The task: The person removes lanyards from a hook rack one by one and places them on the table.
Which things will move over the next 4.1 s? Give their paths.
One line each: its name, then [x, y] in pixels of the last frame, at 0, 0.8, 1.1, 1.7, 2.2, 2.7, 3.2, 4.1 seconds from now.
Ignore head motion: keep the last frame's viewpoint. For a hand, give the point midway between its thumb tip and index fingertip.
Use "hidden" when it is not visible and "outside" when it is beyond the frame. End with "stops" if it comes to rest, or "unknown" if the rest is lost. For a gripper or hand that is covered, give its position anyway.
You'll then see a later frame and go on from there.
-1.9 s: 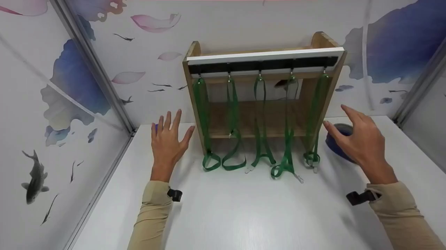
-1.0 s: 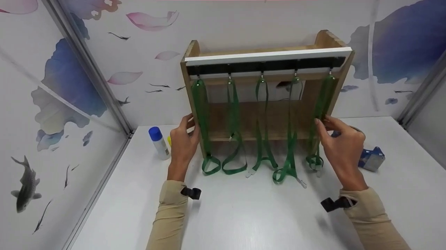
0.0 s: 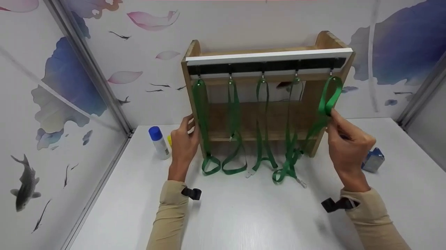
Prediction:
green lanyard: [322, 119] [317, 139] [330, 164] [324, 187] [318, 186] [332, 168] [338, 169] [338, 169]
green lanyard: [292, 139] [292, 139] [292, 139] [292, 139] [292, 139] [292, 139] [292, 139] [289, 128]
right hand: [334, 114] [335, 117] [333, 135] [309, 177] [318, 192] [331, 161] [321, 147] [290, 126]

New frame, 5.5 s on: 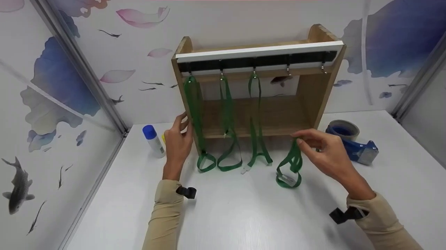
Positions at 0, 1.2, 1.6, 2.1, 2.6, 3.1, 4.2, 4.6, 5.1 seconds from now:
green lanyard: [291, 164] [297, 173] [296, 163] stops
green lanyard: [256, 129] [256, 129] [256, 129] [256, 129] [254, 122] [252, 118] [257, 158] [257, 177] [255, 176]
right hand: [297, 139] [291, 169] [294, 154] [285, 142] [252, 119] [257, 114] [261, 136] [258, 162] [253, 169]

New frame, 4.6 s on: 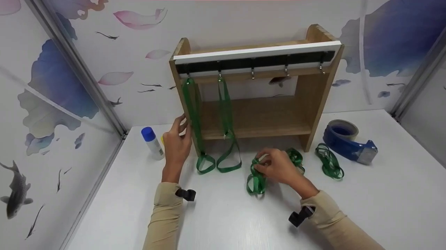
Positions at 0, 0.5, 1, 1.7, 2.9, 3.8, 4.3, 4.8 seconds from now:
green lanyard: [256, 178] [255, 177] [257, 162] [258, 164] stops
left hand: [195, 120] [195, 120] [194, 120] [195, 120] [194, 120] [208, 115] [235, 118] [228, 113]
right hand: [258, 163] [253, 170] [259, 165] [262, 165] [316, 119] stops

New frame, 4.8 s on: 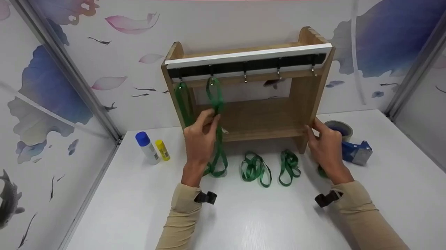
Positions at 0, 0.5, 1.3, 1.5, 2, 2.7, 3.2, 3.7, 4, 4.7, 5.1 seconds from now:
green lanyard: [218, 127] [216, 130] [211, 131] [219, 128] [216, 140] [215, 175] [216, 177] [221, 178] [227, 172] [224, 168] [223, 170]
left hand: [222, 117] [217, 114] [206, 106] [212, 106] [218, 121] [226, 173] [222, 177] [227, 179] [237, 165] [225, 160] [229, 158]

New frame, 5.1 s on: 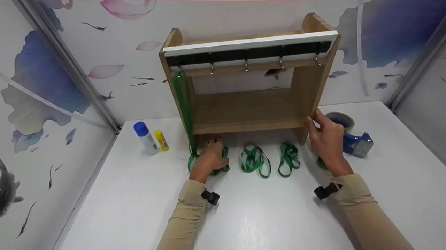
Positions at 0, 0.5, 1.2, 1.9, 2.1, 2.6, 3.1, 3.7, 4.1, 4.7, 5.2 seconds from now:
green lanyard: [222, 161] [220, 161] [213, 160] stops
green lanyard: [188, 118] [188, 118] [188, 118] [189, 118] [190, 118] [190, 119] [181, 127] [217, 134] [246, 171] [244, 197] [257, 193]
left hand: [228, 149] [225, 150] [193, 117] [194, 116] [191, 114] [191, 116] [176, 108] [218, 118] [260, 151] [262, 198] [268, 198]

